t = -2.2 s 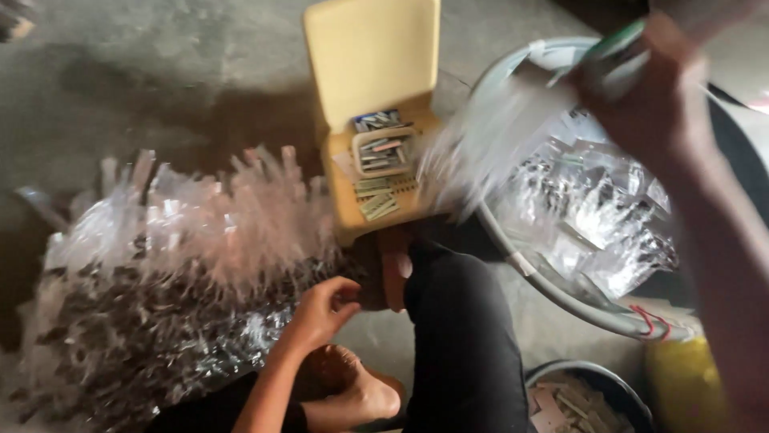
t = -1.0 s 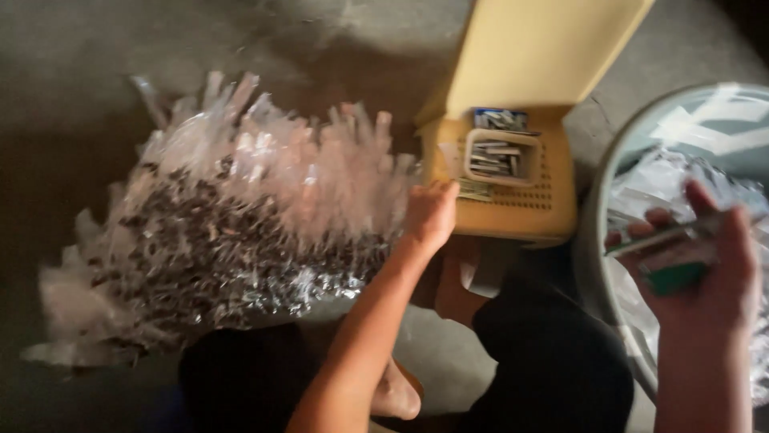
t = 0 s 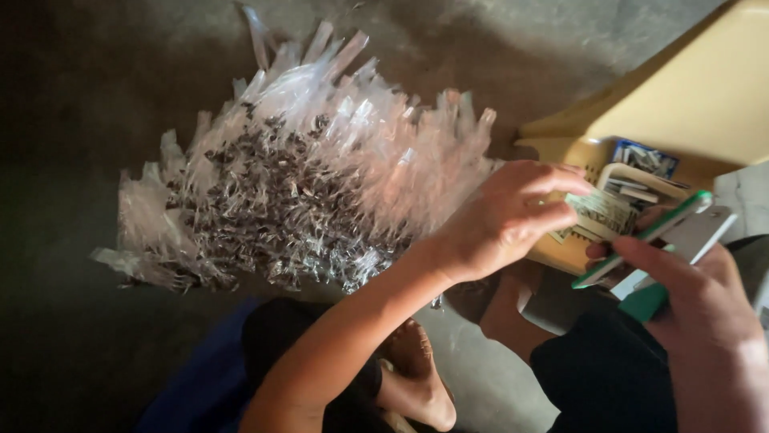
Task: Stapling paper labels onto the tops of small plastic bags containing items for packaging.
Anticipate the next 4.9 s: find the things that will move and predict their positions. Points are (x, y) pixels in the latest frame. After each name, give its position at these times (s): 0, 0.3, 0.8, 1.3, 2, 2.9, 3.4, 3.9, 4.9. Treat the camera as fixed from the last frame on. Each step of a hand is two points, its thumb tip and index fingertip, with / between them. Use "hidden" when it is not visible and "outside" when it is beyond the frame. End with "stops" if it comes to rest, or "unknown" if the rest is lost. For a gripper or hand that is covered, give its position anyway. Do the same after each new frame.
green and white stapler: (661, 253) (671, 271) (702, 242) (582, 209) outside (683, 275) (714, 286) (690, 280) outside
paper label with bags attached: (598, 214) (627, 237) (606, 216) (495, 189) (657, 380) (543, 302) (571, 237) (569, 249) (657, 368)
small clear plastic bag: hidden hidden (404, 166) (458, 117) (621, 421) (524, 371) (548, 239) (532, 250) hidden
small clear plastic bag: hidden hidden hidden hidden hidden hidden hidden (381, 146) outside
left hand: (563, 216)/(570, 221) (490, 160)/(502, 129) (400, 191)/(394, 190) (468, 168)/(446, 154) outside (561, 325)/(555, 312) (432, 151)/(433, 142) (382, 176)/(374, 169) (607, 432)/outside
right hand: (632, 249)/(639, 220) (653, 271)/(668, 234) (655, 242)/(687, 212) (513, 215)/(555, 199) (662, 374)/(758, 361) outside/(678, 239) (626, 277)/(671, 258) (614, 275)/(656, 256) (700, 383)/outside

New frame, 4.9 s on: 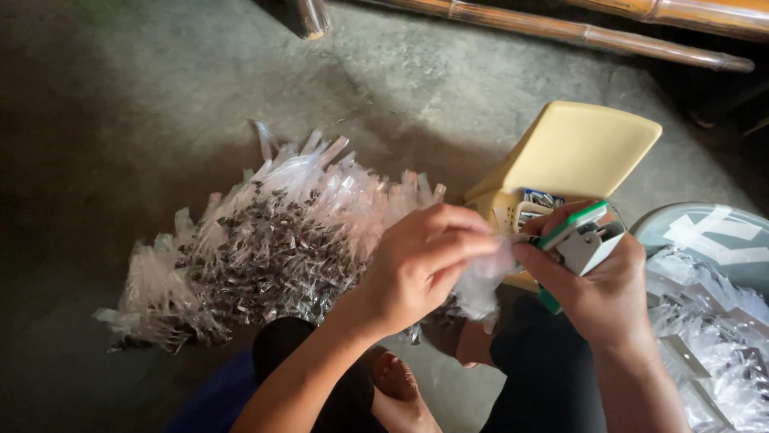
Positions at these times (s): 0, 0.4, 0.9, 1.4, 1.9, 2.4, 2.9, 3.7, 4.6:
green and white stapler: (574, 243) (552, 249) (497, 207) (532, 235) (584, 265) (549, 245) (505, 219) (550, 249) (526, 208)
paper label with bags attached: (499, 244) (472, 239) (456, 256) (469, 230) (540, 239) (495, 233) (460, 213) (471, 241) (465, 254)
small clear plastic bag: (481, 279) (455, 283) (460, 276) (453, 253) (515, 248) (483, 254) hidden hidden hidden
small clear plastic bag: hidden hidden hidden hidden (388, 231) (422, 216) (462, 197) (457, 298) (466, 287)
left hand: (471, 253)/(493, 246) (458, 252)/(451, 229) (465, 255)/(457, 243) (450, 241)/(448, 231) (405, 248)/(399, 243) (417, 227)/(409, 221) (472, 244)/(451, 225) (484, 257)/(483, 224) (484, 262)/(471, 242)
right hand: (526, 258)/(545, 232) (505, 256)/(530, 235) (482, 172)/(485, 207) (510, 239)/(515, 221) (558, 270)/(569, 250) (515, 252)/(531, 237) (463, 227)/(481, 214) (496, 251)/(523, 242) (508, 173)/(514, 211)

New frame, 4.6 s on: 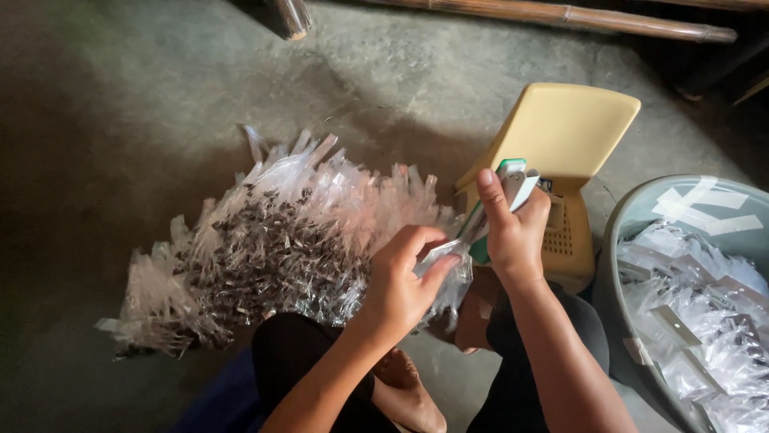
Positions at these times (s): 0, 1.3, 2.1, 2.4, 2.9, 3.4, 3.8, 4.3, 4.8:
green and white stapler: (501, 202) (491, 236) (529, 221) (509, 225) (448, 279) (419, 269) (389, 313) (408, 296) (424, 262)
paper label with bags attached: (445, 250) (445, 258) (399, 237) (387, 218) stops
strip of staples: hidden hidden hidden hidden hidden hidden hidden (512, 221) (526, 210)
left hand: (463, 257)/(448, 239) (450, 264)/(445, 252) (393, 242)/(392, 234) (387, 222)/(371, 202) (396, 238)/(397, 255) (413, 258)/(418, 253) (389, 292)/(397, 296) (409, 278)/(417, 293) (433, 255)/(424, 278)
right hand: (481, 169)/(490, 206) (466, 224)/(465, 216) (565, 187)/(536, 198) (523, 200)/(504, 205) (441, 276)/(436, 265) (431, 300)/(422, 305) (550, 227)/(545, 224) (514, 231)/(510, 225) (534, 217)/(528, 207)

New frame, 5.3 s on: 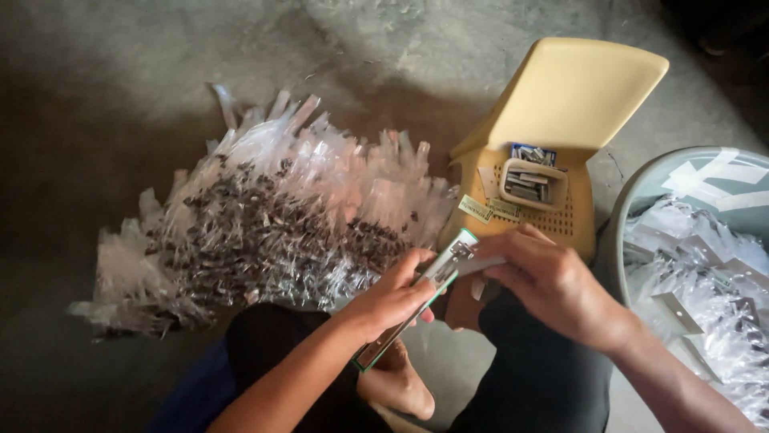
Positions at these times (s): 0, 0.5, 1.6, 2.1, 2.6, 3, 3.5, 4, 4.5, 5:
green and white stapler: (423, 292) (424, 326) (420, 335) (463, 231) (570, 223) (580, 246) (546, 190) (504, 186) (503, 227) (479, 249)
paper label with bags attached: (388, 189) (388, 189) (388, 189) (388, 189) (380, 186) (375, 185) (427, 200) (461, 228) (448, 214) (443, 239)
strip of staples: (481, 263) (467, 289) (461, 299) hidden hidden hidden hidden hidden hidden hidden
left hand: (432, 286)/(439, 258) (440, 313)/(455, 290) (436, 321)/(455, 296) (455, 257)/(461, 221) (388, 153)/(383, 139) (375, 194)/(362, 193) (413, 217)/(409, 208) (465, 252)/(446, 226) (429, 220)/(417, 212) (434, 244)/(431, 222)
right hand: (496, 275)/(483, 255) (484, 295)/(466, 282) (476, 309)/(457, 289) (480, 265)/(439, 252) (598, 212)/(571, 186) (594, 246)/(575, 244) (535, 174)/(529, 163) (486, 154)/(486, 188) (468, 245)/(482, 228) (465, 254)/(478, 227)

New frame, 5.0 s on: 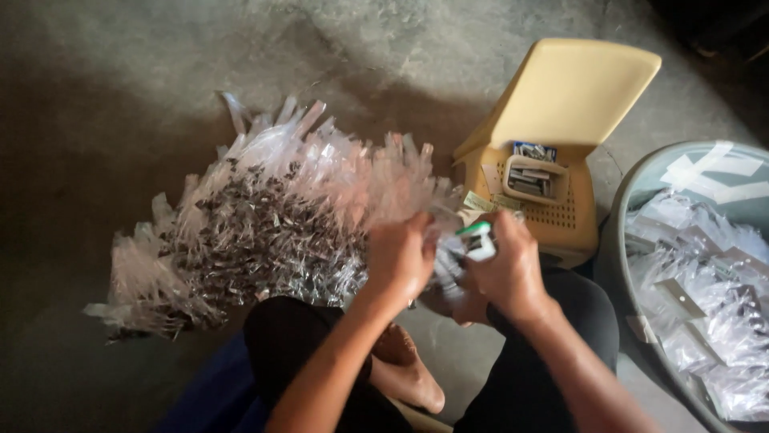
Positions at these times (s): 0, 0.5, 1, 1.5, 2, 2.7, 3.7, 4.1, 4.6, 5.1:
green and white stapler: (476, 243) (495, 246) (474, 262) outside (700, 329) (565, 189) (519, 181) (519, 152) (549, 183) (503, 160)
paper label with bags attached: (442, 235) (445, 247) (455, 278) outside (670, 321) hidden hidden hidden hidden hidden
paper label with bags attached: (478, 203) (478, 203) (478, 203) (478, 203) (474, 210) (492, 180) (463, 182) (441, 149) (482, 184) (454, 211)
small clear plastic bag: hidden hidden hidden hidden hidden hidden (408, 159) (445, 165) (467, 235) (467, 233)
left hand: (433, 240)/(430, 220) (382, 225)/(391, 183) (466, 290)/(468, 260) (413, 302)/(419, 288) (460, 207)/(445, 200) (479, 187)/(473, 175) (405, 167)/(399, 171) (453, 170)/(428, 142) (475, 220)/(483, 187) (469, 213)/(461, 199)
right hand: (463, 248)/(474, 222) (461, 256)/(478, 249) (478, 300)/(489, 259) outside (699, 338)/(714, 335) (536, 200)/(557, 176) (490, 193)/(505, 177) (470, 165)/(489, 152) (490, 201)/(519, 183) (486, 131)/(487, 159)

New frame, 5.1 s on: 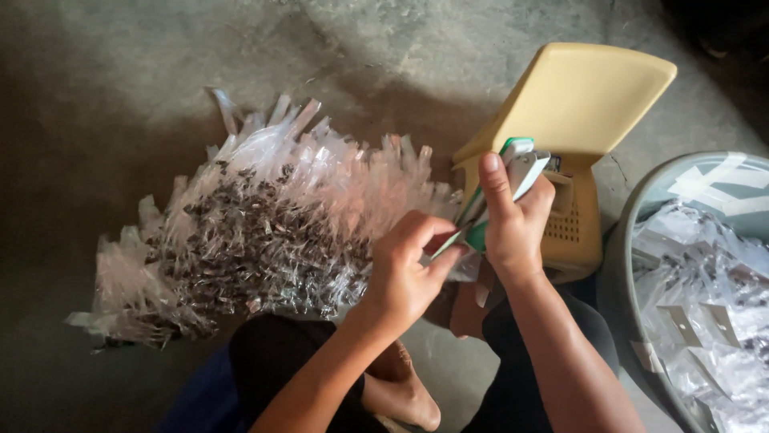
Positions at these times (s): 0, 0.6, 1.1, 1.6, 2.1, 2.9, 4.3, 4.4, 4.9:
green and white stapler: (505, 186) (575, 224) (579, 225) (498, 184) (594, 216) (492, 191) (571, 249) (545, 232) (478, 181)
paper label with bags attached: (449, 243) (494, 216) (512, 219) (449, 195) (502, 218) (459, 246) (498, 238) (478, 226) (402, 162)
small clear plastic bag: (463, 265) (482, 225) (486, 231) hidden hidden hidden hidden hidden hidden
small clear plastic bag: hidden hidden (383, 199) (445, 166) (490, 254) (462, 263) (480, 252) (462, 238) hidden
small clear plastic bag: hidden hidden hidden hidden hidden hidden (317, 170) (329, 168) (408, 194)
left hand: (466, 241)/(458, 228) (422, 173)/(428, 167) (370, 215)/(368, 218) (444, 211)/(424, 206) (472, 240)/(491, 224) (456, 242)/(446, 240) (318, 198)/(312, 193) (324, 188)/(318, 179) (412, 227)/(400, 201)
right hand: (486, 155)/(487, 183) (526, 231)/(550, 215) (535, 230)/(556, 213) (469, 189)/(489, 172) (527, 233)/(564, 204) (474, 163)/(481, 198) (529, 261)/(545, 243) (508, 244)/(521, 229) (436, 184)/(454, 170)

